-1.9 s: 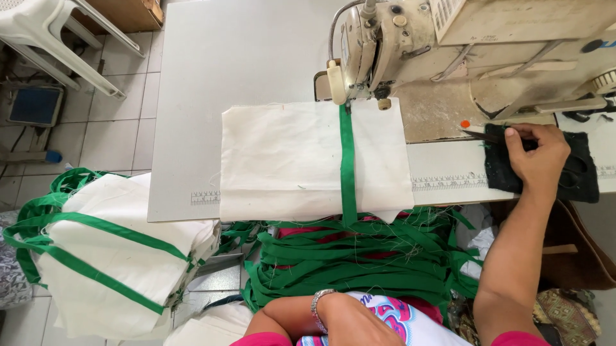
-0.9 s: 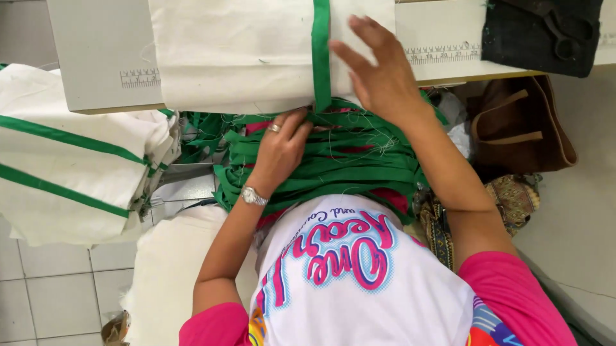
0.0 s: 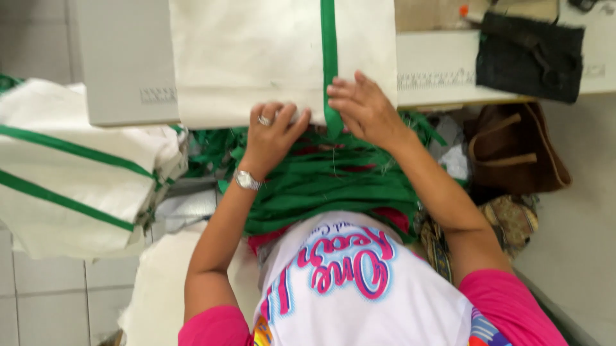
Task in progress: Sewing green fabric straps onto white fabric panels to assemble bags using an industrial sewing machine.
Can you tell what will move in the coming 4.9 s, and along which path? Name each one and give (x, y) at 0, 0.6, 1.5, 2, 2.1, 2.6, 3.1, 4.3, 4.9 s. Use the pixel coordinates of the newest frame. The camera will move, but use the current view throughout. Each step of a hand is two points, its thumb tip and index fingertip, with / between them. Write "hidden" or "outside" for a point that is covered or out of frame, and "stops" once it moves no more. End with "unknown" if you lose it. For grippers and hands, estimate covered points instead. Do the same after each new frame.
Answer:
white fabric panel: (284, 53) (288, 54) (288, 53) (288, 55) (288, 55) (288, 55) (288, 57) (282, 55) (283, 40)
left hand: (304, 117)/(310, 112) (314, 81)/(314, 75) (317, 79)/(324, 68) (316, 79)/(324, 68) (316, 80)/(324, 68) (316, 80)/(324, 68) (315, 80)/(324, 68) (331, 79)/(324, 44) (331, 33)/(322, 1)
right hand: (338, 110)/(326, 103) (337, 112)/(328, 107) (338, 111)/(330, 106) (338, 109)/(330, 106) (337, 109)/(330, 106) (337, 108)/(330, 105) (337, 108)/(330, 105) (338, 107)/(329, 100) (340, 69)/(331, 63)

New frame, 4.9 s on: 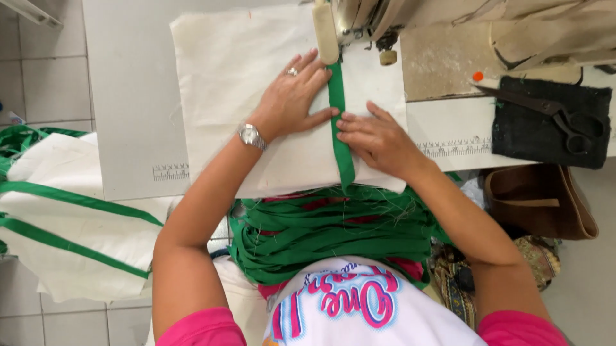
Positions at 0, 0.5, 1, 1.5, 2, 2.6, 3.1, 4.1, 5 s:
white fabric panel: (291, 104) (286, 76) (289, 80) (294, 90) (293, 91) (293, 97) (292, 91) (292, 106) (290, 109)
green fabric strap: (339, 120) (341, 107) (341, 112) (342, 120) (344, 139) (343, 161) (338, 149) (338, 164) (341, 162)
left hand: (339, 111)/(330, 78) (339, 69)/(329, 18) (321, 63)/(328, 36) (341, 153)/(334, 125) (337, 154)/(333, 129) (331, 156)/(328, 134) (331, 152)/(329, 132) (308, 153)/(325, 139) (323, 132)/(328, 126)
right hand: (348, 143)/(339, 138) (345, 103)/(340, 96) (347, 125)/(335, 98) (347, 196)/(344, 139) (373, 259)/(360, 215) (352, 299)/(338, 288) (342, 286)/(332, 282) (343, 173)/(332, 163) (348, 171)/(339, 165)

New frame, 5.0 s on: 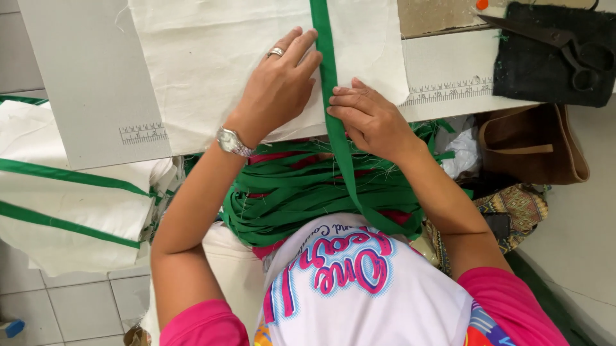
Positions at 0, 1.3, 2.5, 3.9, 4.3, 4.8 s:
white fabric panel: (269, 43) (278, 56) (266, 16) stops
green fabric strap: (331, 106) (316, 122) (333, 91) stops
small orange marking chalk: (482, 4) hidden hidden hidden hidden outside
left hand: (310, 71)/(315, 64) (324, 111)/(327, 93) (333, 120)/(338, 103) (323, 122)/(336, 102) (318, 121)/(331, 111) (319, 119)/(330, 113)
right hand: (340, 115)/(329, 109) (472, 14)/(485, 17) (330, 79)/(332, 85) outside outside outside

